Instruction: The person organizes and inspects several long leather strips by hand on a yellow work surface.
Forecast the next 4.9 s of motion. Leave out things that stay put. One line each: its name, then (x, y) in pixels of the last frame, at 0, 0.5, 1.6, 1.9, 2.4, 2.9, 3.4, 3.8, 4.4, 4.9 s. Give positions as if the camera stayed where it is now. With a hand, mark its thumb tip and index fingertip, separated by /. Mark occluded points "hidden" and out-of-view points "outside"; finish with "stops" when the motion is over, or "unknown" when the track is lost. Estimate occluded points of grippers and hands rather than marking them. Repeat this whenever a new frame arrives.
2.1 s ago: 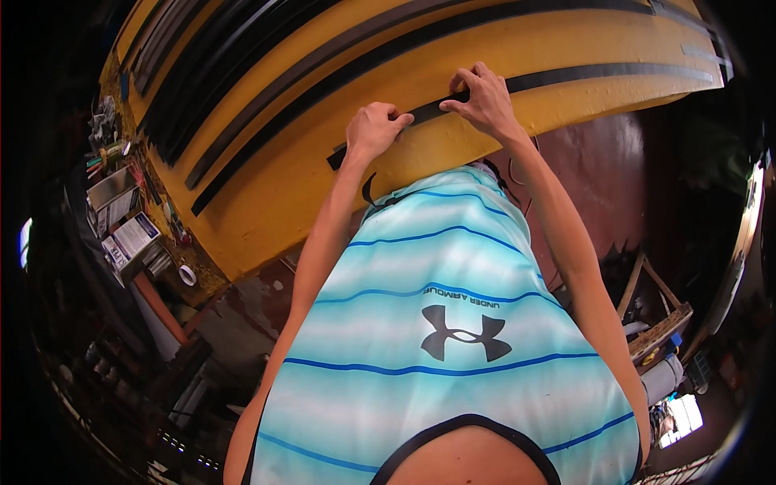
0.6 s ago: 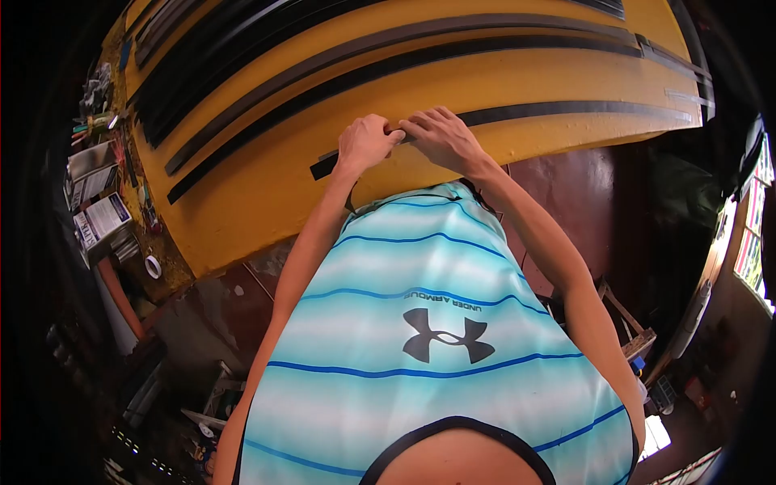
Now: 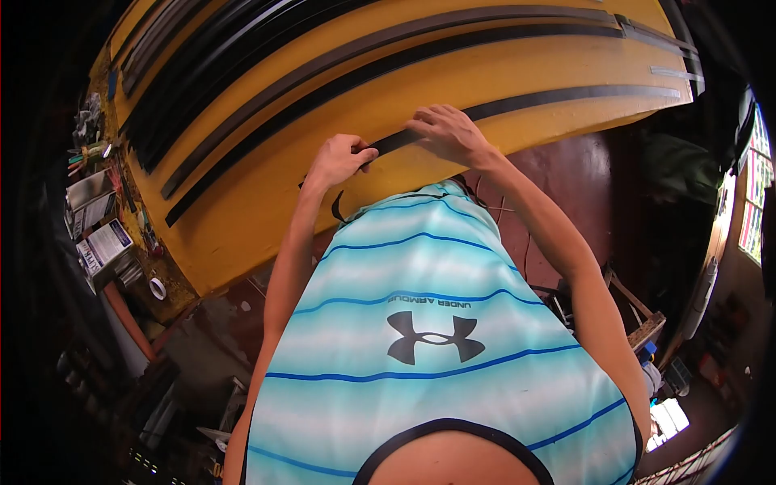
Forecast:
black leather strip: (503, 105) (496, 108) (495, 107) (494, 107) (482, 112) (478, 111) (478, 112) (473, 113) (463, 114) (454, 113)
left hand: (371, 151)/(364, 158) (362, 165)/(364, 158) (356, 166)/(344, 151) (354, 167)/(344, 146) (347, 155)/(347, 142) (347, 155)/(351, 141) (348, 154)/(348, 141) (349, 155)/(342, 147) (349, 156)/(351, 144) (350, 159)/(353, 150)
right hand: (419, 143)/(409, 124) (422, 144)/(409, 125) (424, 138)/(418, 123) (426, 138)/(418, 121) (386, 140)/(389, 128) (386, 138)/(390, 130) (385, 139)/(385, 131) (380, 142)/(384, 130) (379, 142)/(387, 132) (379, 142)/(389, 134)

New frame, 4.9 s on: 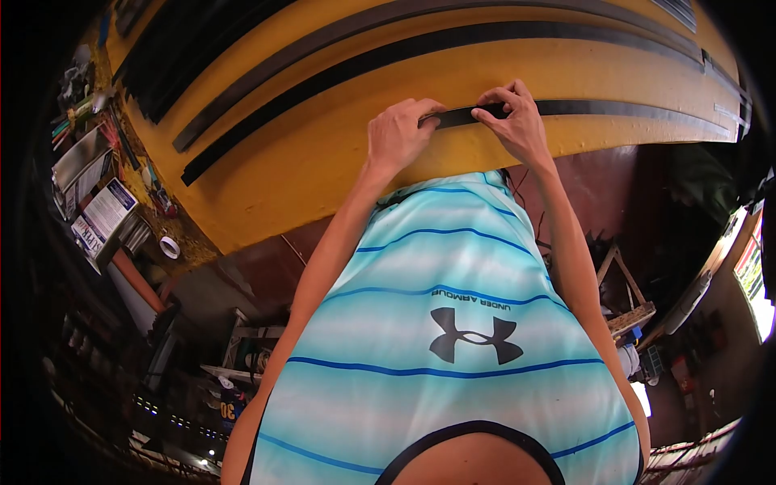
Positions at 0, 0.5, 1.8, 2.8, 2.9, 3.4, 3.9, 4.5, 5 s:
right hand: (475, 112)/(484, 104) (475, 108)/(485, 101) (458, 113)/(466, 101) (460, 118)/(456, 106) (457, 119)/(456, 107) (453, 118)/(456, 105) (451, 116)/(455, 109) (444, 117)/(456, 109) (443, 119)/(455, 109)

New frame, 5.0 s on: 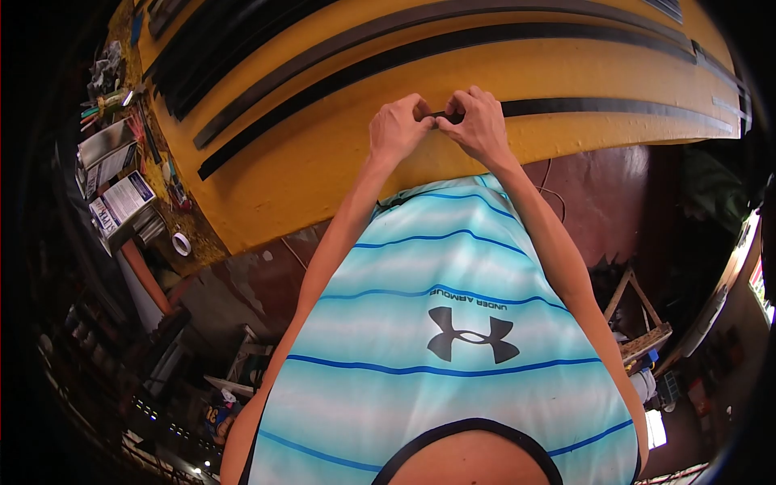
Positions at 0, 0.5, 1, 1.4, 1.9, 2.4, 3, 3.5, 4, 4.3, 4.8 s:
left hand: (432, 121)/(423, 113) (428, 118)/(418, 114) (428, 118)/(417, 115) (430, 119)/(418, 111) (423, 126)/(423, 115) (401, 126)/(399, 115) (397, 124)/(399, 113) (397, 127)/(399, 115) (396, 125)/(396, 114) (395, 130)/(398, 116) (380, 133)/(387, 120)
right hand: (441, 121)/(452, 112) (437, 151)/(432, 111) (504, 116)/(518, 83) (453, 129)/(446, 107) (471, 125)/(460, 106) (468, 124)/(458, 103) (429, 130)/(423, 114) (429, 129)/(421, 114) (417, 126)/(419, 117) stops

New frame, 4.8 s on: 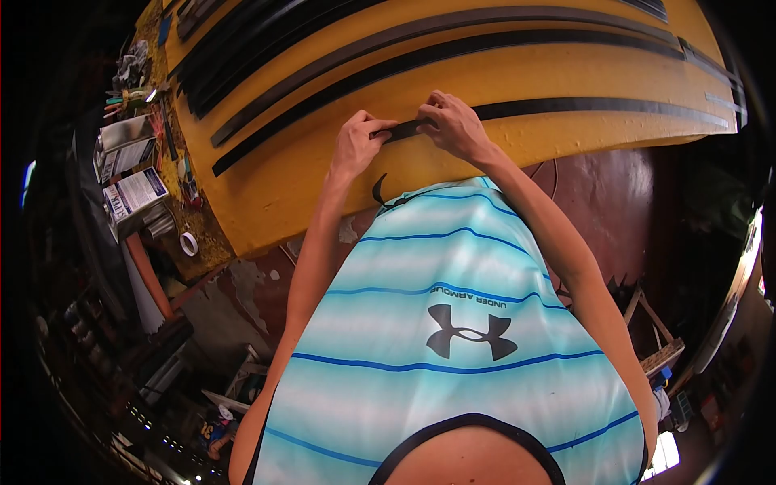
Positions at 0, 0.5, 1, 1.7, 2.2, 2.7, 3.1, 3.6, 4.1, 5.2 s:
black leather strip: (546, 104) (546, 105) (536, 105) (539, 105) (573, 105) (590, 109) (553, 101) (504, 108) (487, 115) (466, 49)
left hand: (387, 135)/(394, 124) (387, 135)/(392, 123) (476, 147)/(460, 107) (397, 154)/(391, 129) (462, 128)/(464, 106) (468, 134)/(465, 108) (375, 150)/(373, 123) (383, 155)/(380, 125) (323, 181)/(320, 161) (303, 120)/(303, 96)
right hand: (421, 128)/(423, 120) (424, 130)/(422, 118) (465, 138)/(457, 107) (463, 136)/(459, 104) (507, 135)/(508, 126) (534, 108)/(522, 107) (579, 96)/(577, 91) (532, 100)/(532, 96) (614, 98)/(612, 92) (581, 55)/(605, 52)

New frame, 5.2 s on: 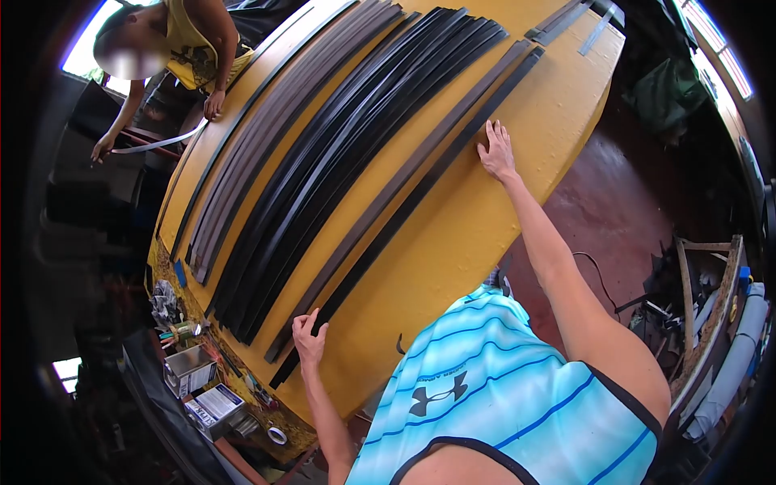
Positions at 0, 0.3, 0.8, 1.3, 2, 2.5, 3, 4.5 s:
black leather strip: (395, 223) (398, 218) (398, 217) (390, 226) (381, 235) (382, 231) (377, 233) (423, 199)
left hand: (326, 326)/(316, 310) (333, 320)/(324, 303) (337, 315)/(326, 295) (319, 332)/(311, 317) (318, 329)/(310, 317) (317, 330)/(310, 319) (310, 331)/(308, 318) (321, 327)/(306, 307)
right hand: (476, 144)/(489, 121) (474, 142)/(489, 117) (476, 146)/(488, 121) (476, 146)/(485, 124) (437, 182)/(419, 173) (434, 184)/(418, 174) (435, 183)/(418, 174) (524, 70)/(515, 69)

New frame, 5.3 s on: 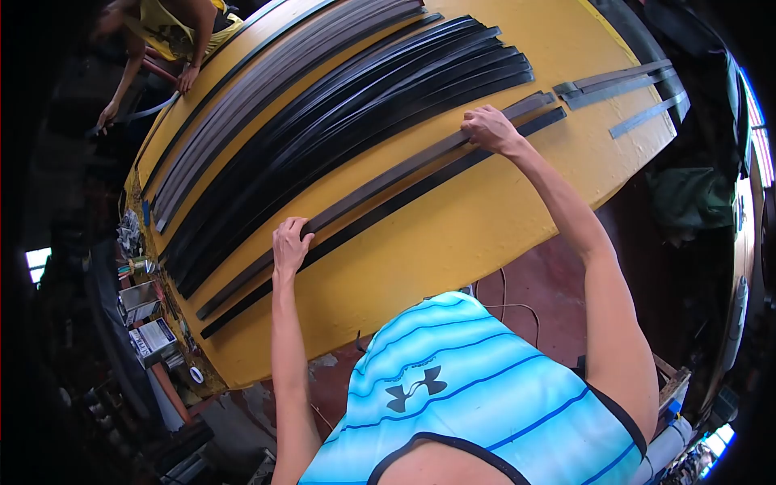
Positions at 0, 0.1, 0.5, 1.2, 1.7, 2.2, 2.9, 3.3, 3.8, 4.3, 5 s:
brown leather strip: (370, 188) (370, 185) (346, 137) (387, 228) (384, 236) (399, 221) (409, 215) stops
grey leather strip: (651, 113) (651, 113) (651, 113) (651, 113) (651, 113) (651, 113) (651, 113) (642, 158) (597, 176) (573, 203) (537, 223)
left hand: (311, 236)/(305, 220) (312, 237)/(304, 220) (283, 246)/(275, 229) (227, 342)/(225, 332) (247, 341)/(244, 328) (271, 328)/(263, 316) (500, 193)/(503, 187) (502, 216)/(498, 199) (462, 243)/(455, 230) (425, 264)/(419, 254) (407, 277)/(405, 272)
right hand: (473, 139)/(468, 130) (474, 135)/(468, 125) (451, 80)/(430, 51) (545, 172)/(532, 146) (499, 205)/(515, 180) (577, 158)/(590, 146) (546, 200)/(564, 182) (483, 256)/(481, 240) (498, 221)/(494, 228) (453, 245)/(444, 258) (482, 236)/(473, 240)

